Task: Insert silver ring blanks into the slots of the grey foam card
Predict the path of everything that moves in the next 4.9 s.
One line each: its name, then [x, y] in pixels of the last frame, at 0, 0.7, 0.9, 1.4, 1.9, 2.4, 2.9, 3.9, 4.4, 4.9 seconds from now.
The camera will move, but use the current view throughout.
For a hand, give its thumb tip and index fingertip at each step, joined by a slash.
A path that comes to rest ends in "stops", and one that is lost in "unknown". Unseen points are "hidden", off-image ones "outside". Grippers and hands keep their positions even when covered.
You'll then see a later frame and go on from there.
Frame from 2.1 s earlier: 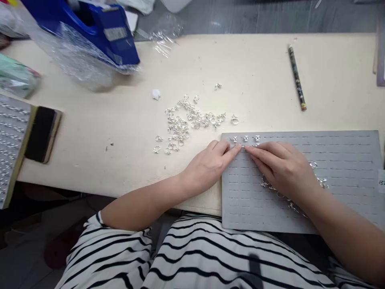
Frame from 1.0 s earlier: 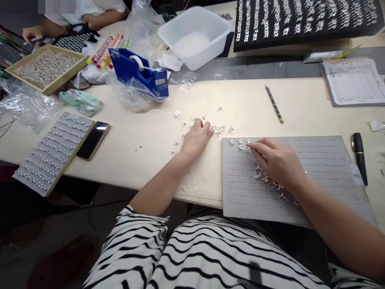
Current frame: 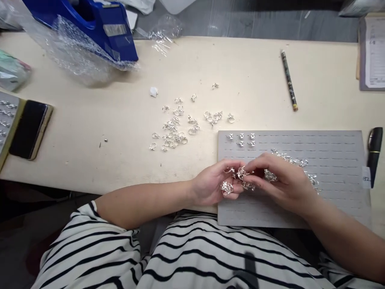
bunch of silver ring blanks: [233, 181] [227, 168] [227, 168] [235, 162] [231, 163] [230, 161] [228, 167] [231, 162] [233, 163] [236, 167]
silver ring blank: hidden [258, 182] [246, 190] [249, 168] [249, 169] [247, 168] [245, 169] [261, 155] [261, 136] [263, 135]
left hand: [245, 163]/[246, 174] [240, 156]/[235, 173] [237, 154]/[237, 168] [251, 167]/[246, 174] [251, 167]/[243, 173] [247, 162]/[241, 172] [246, 164]/[239, 175] [249, 166]/[251, 164] [248, 164]/[248, 172] [253, 169]/[241, 191]
right hand: [244, 178]/[244, 174] [253, 184]/[254, 191] [249, 195]/[241, 196] [250, 173]/[249, 174] [246, 175]/[248, 172] [249, 173]/[246, 167] [249, 172]/[244, 166] [264, 157]/[260, 153] [268, 140]/[260, 139] [254, 168]/[249, 162]

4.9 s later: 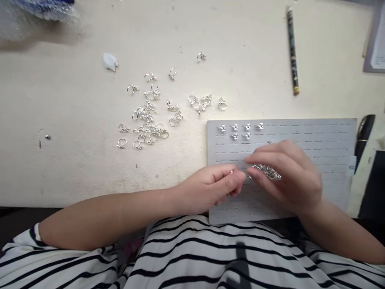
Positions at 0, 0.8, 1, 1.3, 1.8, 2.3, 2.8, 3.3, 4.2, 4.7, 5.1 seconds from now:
bunch of silver ring blanks: [232, 174] [225, 183] [226, 183] [228, 184] [227, 186] [225, 183] [221, 168] [222, 168] [218, 178] [222, 176] [220, 175]
silver ring blank: hidden [244, 175] [243, 176] [243, 180] [242, 182] [241, 181] [254, 153] [256, 135] [260, 136] stops
left hand: [251, 171]/[235, 194] [250, 179]/[243, 192] [250, 184]/[241, 190] [254, 194]/[241, 189] [252, 198]/[236, 192] [244, 192]/[237, 189] [242, 173]/[241, 163] [243, 171]/[239, 170] [239, 160]/[245, 166] [229, 151]/[251, 157] [237, 157]/[249, 156]
right hand: [249, 167]/[245, 162] [255, 188]/[250, 186] [256, 187]/[249, 185] [254, 185]/[245, 183] [255, 186]/[243, 188] [250, 189]/[237, 181] [261, 155]/[255, 153] [266, 136]/[257, 133] [267, 138]/[263, 141] [248, 168]/[237, 159] [246, 172]/[246, 170]

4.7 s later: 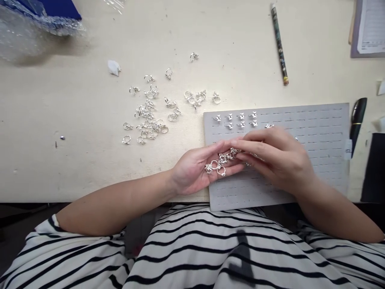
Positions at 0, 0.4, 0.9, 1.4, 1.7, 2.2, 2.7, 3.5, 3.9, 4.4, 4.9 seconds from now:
silver ring blank: [233, 152] [237, 152] [237, 156] [240, 136] [231, 127] [218, 126] stops
silver ring blank: hidden hidden hidden [209, 128] [209, 128] [209, 128] [209, 128] [209, 128] [210, 128] [211, 127] [224, 139]
left hand: [225, 140]/[245, 143] [232, 144]/[244, 143] [241, 153]/[236, 158] [240, 161]/[241, 162] [239, 163]/[242, 166] [240, 163]/[243, 167] stops
right hand: [244, 155]/[231, 145] [242, 158]/[241, 155] [242, 161]/[237, 153] [243, 143]/[241, 139] [232, 134]/[231, 127] [221, 128]/[222, 127] [222, 127]/[223, 124] [224, 129]/[224, 125] [221, 131]/[212, 123] [223, 130]/[217, 125] [227, 136]/[233, 136]

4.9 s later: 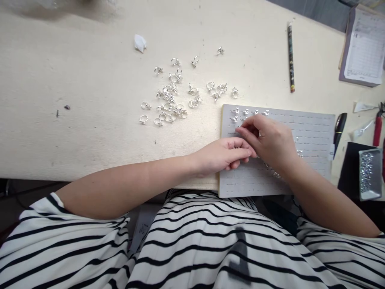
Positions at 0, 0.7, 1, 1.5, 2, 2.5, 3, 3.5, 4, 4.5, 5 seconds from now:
silver ring blank: [237, 131] [232, 123] [234, 126] stops
silver ring blank: hidden hidden hidden [241, 158] [257, 151] [268, 151] [262, 157] [256, 159] [250, 161] [254, 130] [245, 128]
left hand: [254, 153]/[255, 158] [254, 153]/[254, 159] [248, 131]/[261, 149] [246, 135]/[265, 158] [262, 147]/[255, 152] [256, 153]/[243, 149] [269, 162]/[255, 158] [262, 158]/[247, 168] [253, 156]/[245, 163] [255, 144]/[251, 160] [256, 149]/[251, 160]
right hand: [239, 129]/[244, 130] [231, 123]/[240, 133] [259, 125]/[259, 132] [245, 162]/[243, 156] [262, 157]/[260, 148] [269, 153]/[265, 143] [261, 158]/[257, 154] [260, 161]/[257, 154] [254, 166]/[251, 159] [257, 132]/[255, 130] [247, 131]/[246, 128]

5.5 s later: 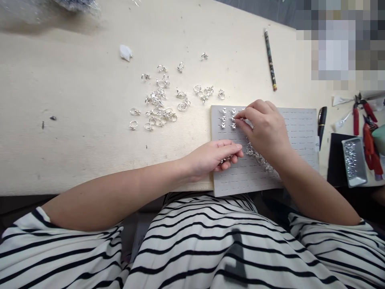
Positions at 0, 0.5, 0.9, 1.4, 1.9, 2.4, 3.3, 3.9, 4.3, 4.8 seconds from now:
silver ring blank: hidden hidden hidden hidden [265, 122] [270, 120] [254, 99] [258, 98] [263, 113] [265, 113]
left hand: [245, 146]/[242, 158] [242, 144]/[243, 157] [244, 149]/[250, 154] [240, 152]/[247, 150] [237, 142]/[245, 152] [237, 141]/[243, 153] [238, 143]/[242, 154] [242, 143]/[243, 155] stops
right hand: [237, 118]/[236, 121] [251, 113]/[245, 113] [245, 119]/[244, 118] [257, 119]/[255, 112] [266, 122]/[264, 124] [275, 121]/[271, 121] [269, 102]/[265, 99] [260, 97]/[257, 100] [264, 109]/[263, 114] [270, 112]/[265, 110]

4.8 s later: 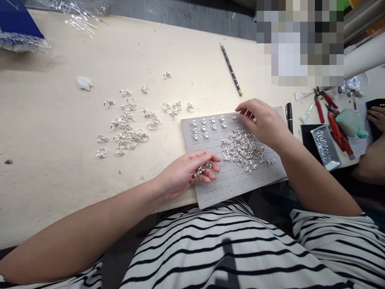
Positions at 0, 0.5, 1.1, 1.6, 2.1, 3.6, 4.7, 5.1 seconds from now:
silver ring blank: hidden hidden hidden hidden [236, 125] [239, 117] stops
right hand: [239, 117]/[236, 115] [236, 119]/[235, 121] [235, 116]/[229, 121] [241, 113]/[233, 113] [240, 123]/[233, 125] [240, 116]/[239, 120] [253, 117]/[249, 118] [251, 117]/[248, 119]

